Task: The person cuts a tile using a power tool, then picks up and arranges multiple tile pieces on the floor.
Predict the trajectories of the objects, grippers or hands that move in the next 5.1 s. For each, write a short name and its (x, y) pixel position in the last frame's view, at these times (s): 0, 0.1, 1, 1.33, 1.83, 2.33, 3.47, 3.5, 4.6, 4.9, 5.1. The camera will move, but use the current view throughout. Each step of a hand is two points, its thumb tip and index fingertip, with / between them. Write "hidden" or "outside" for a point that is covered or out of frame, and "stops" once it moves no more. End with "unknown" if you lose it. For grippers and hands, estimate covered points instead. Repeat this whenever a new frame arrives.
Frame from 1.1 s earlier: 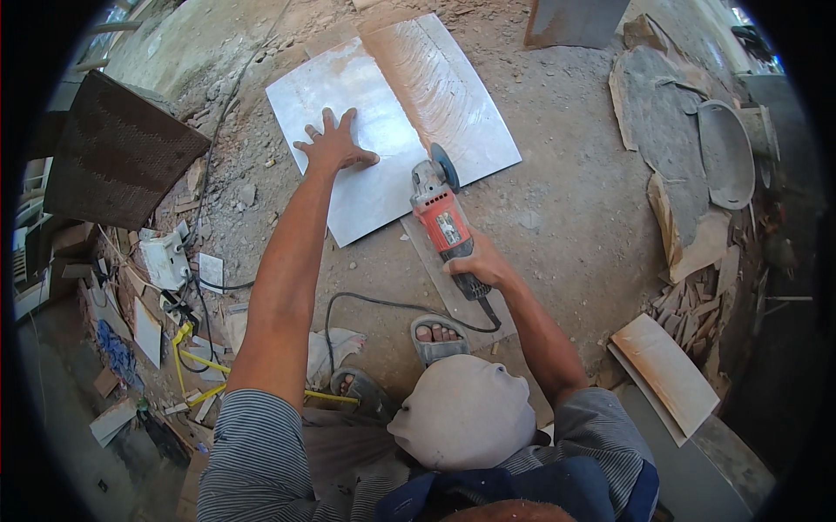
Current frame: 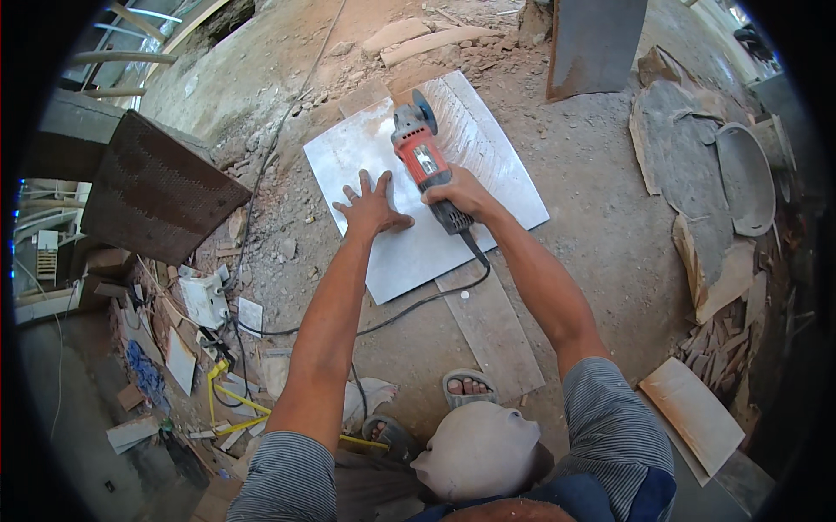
red angle grinder: (425, 159) (416, 139) (394, 131) (393, 129) (399, 133) (397, 133) (400, 135) (400, 135) (410, 156) stops
right hand: (427, 199)/(429, 187) (414, 173)/(419, 165) (391, 158)/(397, 153) (388, 158)/(394, 153) (395, 163)/(401, 159) (393, 163)/(399, 160) (397, 164)/(402, 159) (397, 163)/(402, 158) (408, 190)/(412, 181) stops

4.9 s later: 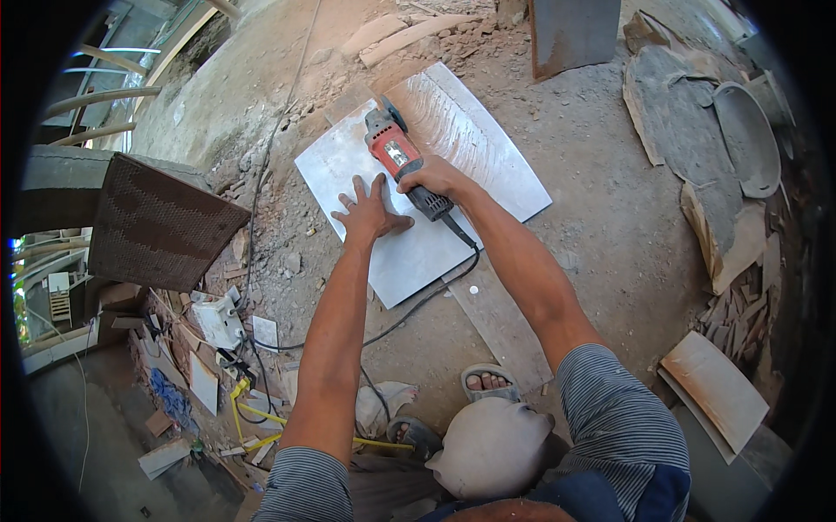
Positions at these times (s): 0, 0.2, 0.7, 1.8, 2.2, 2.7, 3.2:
red angle grinder: (400, 155) (402, 156) (405, 161) (419, 186) (414, 176) (425, 192) (430, 202)
right hand: (402, 188)/(406, 182) (405, 191)/(409, 184) (407, 196)/(409, 177) (422, 222)/(426, 209) (420, 215)/(423, 205) (431, 233)/(431, 207) (435, 240)/(437, 210)

